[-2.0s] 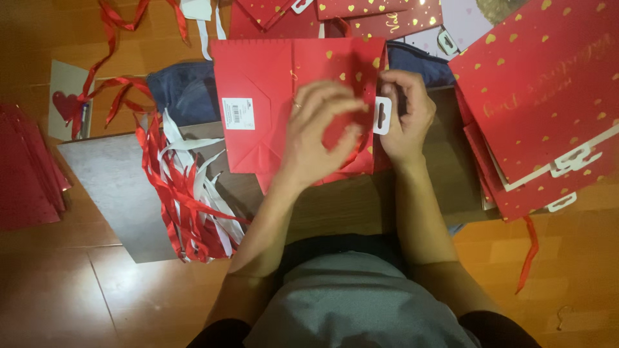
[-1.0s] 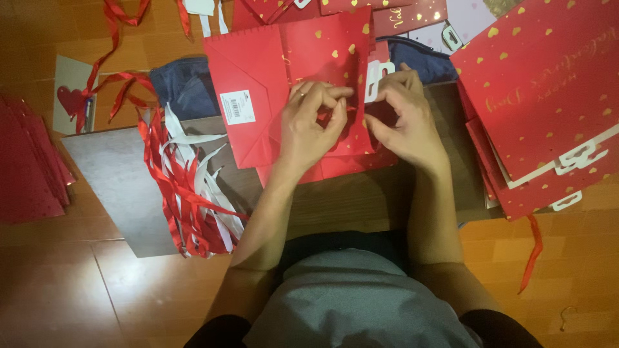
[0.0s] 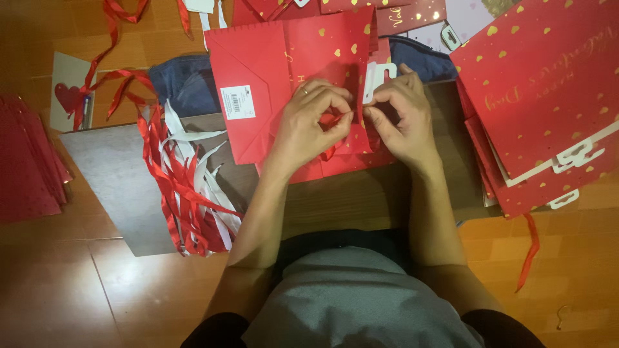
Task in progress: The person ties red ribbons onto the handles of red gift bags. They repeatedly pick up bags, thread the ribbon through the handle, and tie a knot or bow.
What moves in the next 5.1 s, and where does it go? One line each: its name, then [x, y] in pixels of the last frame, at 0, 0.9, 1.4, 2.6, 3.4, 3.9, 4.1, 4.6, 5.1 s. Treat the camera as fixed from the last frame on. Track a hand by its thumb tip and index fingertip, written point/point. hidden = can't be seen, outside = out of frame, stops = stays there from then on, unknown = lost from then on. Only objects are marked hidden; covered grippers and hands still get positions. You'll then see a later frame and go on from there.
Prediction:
red Valentine's gift bag with gold hearts: [290, 87] [289, 87] [290, 87] [306, 107] [299, 111] [293, 110] [288, 108] stops
red satin ribbon: [330, 126] [337, 140] [334, 129] [323, 234] stops
red satin ribbon: hidden hidden hidden [368, 120] [351, 126] [337, 131] [333, 109] [338, 104] [341, 114]
left hand: [348, 116]/[339, 112] [345, 109]/[340, 102] [349, 115]/[343, 106] [356, 158]/[349, 150] [369, 129]/[362, 126] [323, 130]/[346, 97] [341, 120]/[340, 82] [350, 98]/[347, 89] [344, 96]/[342, 88]
right hand: [365, 110]/[374, 104] [357, 111]/[367, 108] [362, 110]/[366, 108] [391, 126]/[382, 120] [353, 140]/[365, 96] [343, 133]/[360, 84] [352, 133]/[380, 76] [386, 105]/[377, 91] [357, 103]/[361, 88]

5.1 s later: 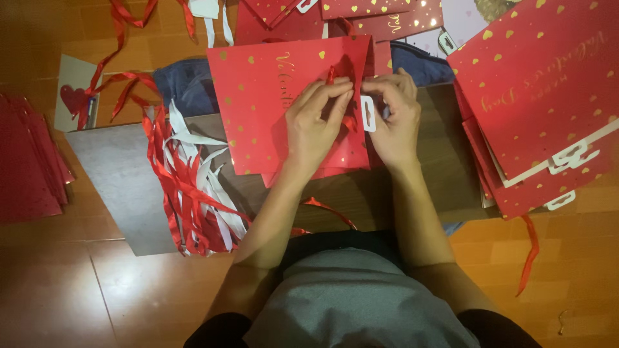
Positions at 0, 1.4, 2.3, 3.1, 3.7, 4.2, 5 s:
red Valentine's gift bag with gold hearts: [288, 106] [288, 99] [291, 98] [291, 98] [291, 97] [291, 96] [370, 71]
red satin ribbon: [343, 111] [327, 95] [334, 98] [336, 94] [337, 93] [331, 94] [297, 99]
left hand: [347, 93]/[345, 85] [352, 115]/[340, 116] [350, 124]/[339, 127] [351, 123]/[344, 122] [345, 119]/[337, 114] [331, 103]/[325, 104] [314, 116]/[319, 106]
right hand: [359, 100]/[364, 86] [365, 123]/[367, 106] [365, 126]/[370, 120] [369, 120]/[373, 119] [360, 131]/[372, 116] [375, 124]/[377, 112] [440, 135]/[455, 117]

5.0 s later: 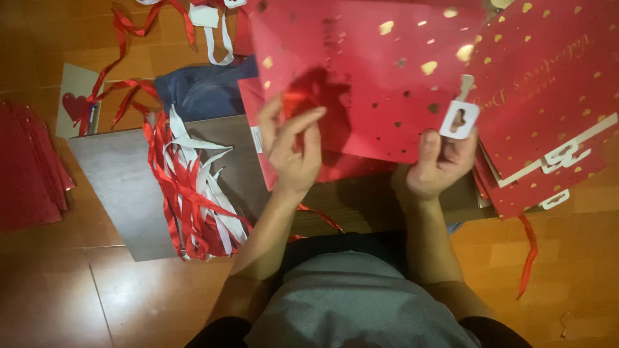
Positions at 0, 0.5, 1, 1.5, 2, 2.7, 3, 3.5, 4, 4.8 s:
red Valentine's gift bag with gold hearts: [366, 75] [376, 78] [451, 78] [489, 81] [522, 84] [530, 74] stops
red Valentine's gift bag with gold hearts: [334, 164] [334, 164] [334, 164] [334, 164] [334, 164] [365, 119] [335, 115] [332, 114] [326, 113] [318, 121]
red satin ribbon: [295, 103] [245, 156] stops
left hand: [311, 119]/[316, 108] [344, 128]/[349, 120] [427, 142]/[447, 126] [501, 148]/[524, 127] [518, 144]/[547, 117] [414, 124]/[423, 92] [372, 126]/[375, 88] [329, 117]/[315, 81] [318, 113]/[308, 78] [385, 119]/[372, 95]
right hand: [434, 135]/[448, 117] [451, 137]/[466, 113] [519, 152]/[549, 130] [556, 156]/[575, 141] [532, 135]/[596, 115] [425, 121]/[436, 94] [385, 121]/[386, 92] [345, 130]/[354, 90] [323, 206]/[311, 165] [389, 133]/[399, 97]

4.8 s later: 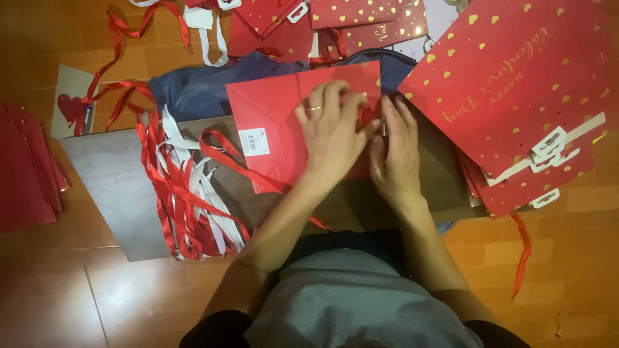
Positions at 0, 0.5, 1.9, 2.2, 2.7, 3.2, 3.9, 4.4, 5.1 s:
red Valentine's gift bag with gold hearts: [305, 128] [305, 128] [296, 90] [293, 95] stops
red satin ribbon: [366, 116] [363, 131] [349, 142] [345, 142] [342, 143] [345, 145] [340, 146] stops
left hand: [374, 124]/[361, 101] [363, 129]/[357, 121] [347, 100]/[341, 98] [341, 94]/[336, 92] [342, 98]/[343, 84] [345, 98]/[343, 89] [344, 96]/[340, 83] [339, 95]/[337, 82] [339, 94]/[339, 83]
right hand: [379, 138]/[387, 103] [342, 158]/[376, 96] [355, 118]/[360, 77] [356, 101]/[352, 91] [358, 96]/[357, 80] [363, 92]/[362, 85] [364, 97]/[369, 95] [358, 90]/[358, 88] [362, 90]/[355, 87]

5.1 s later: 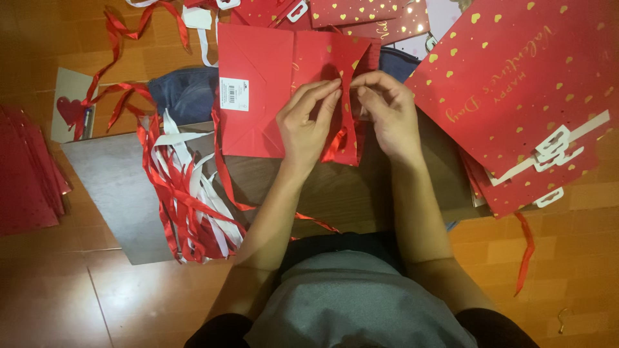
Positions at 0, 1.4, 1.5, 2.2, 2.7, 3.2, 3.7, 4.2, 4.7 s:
red satin ribbon: [337, 141] [343, 121] [346, 143] [347, 130] [343, 124] [339, 117] [335, 139] [340, 143] [339, 132]
left hand: [337, 93]/[337, 82] [360, 130]/[344, 106] [367, 148]/[349, 120] [347, 140]/[343, 127] [343, 132]/[340, 123] [329, 107]/[322, 107] [338, 119]/[332, 119] [345, 132]/[339, 120] [348, 143]/[347, 123]
right hand: [360, 88]/[353, 86] [361, 108]/[366, 67] [368, 105]/[361, 73] [363, 108]/[355, 80] [358, 106]/[355, 81] [355, 104]/[379, 67] [355, 125]/[351, 112] [353, 140]/[357, 133] [349, 139]/[355, 131]

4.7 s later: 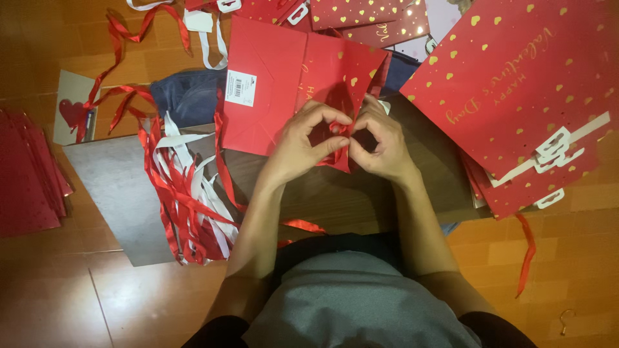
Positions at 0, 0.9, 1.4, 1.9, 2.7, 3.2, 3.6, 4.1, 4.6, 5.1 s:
red Valentine's gift bag with gold hearts: [300, 93] [300, 94] [300, 93] [299, 93] [298, 93] [299, 93] [302, 97] [311, 93] [437, 73] [553, 106]
red satin ribbon: [338, 132] [336, 144] [336, 145] [334, 143] [324, 130] [315, 184] [315, 191] [316, 198] hidden hidden
left hand: [347, 143]/[345, 123] [344, 134]/[342, 125] [345, 136]/[342, 126] [340, 134]/[339, 126] [329, 127]/[332, 119] [330, 165]/[343, 150] [332, 124]/[330, 124] [340, 128]/[336, 125] [431, 157]/[431, 143] [518, 183]/[527, 168]
right hand: [348, 139]/[354, 131] [352, 134]/[360, 122] [355, 131]/[360, 125] [351, 134]/[355, 126] [353, 137]/[357, 126] [356, 128]/[366, 104] [362, 119]/[374, 95] [382, 128]/[387, 112] [488, 146]/[503, 139] [567, 178]/[591, 170]

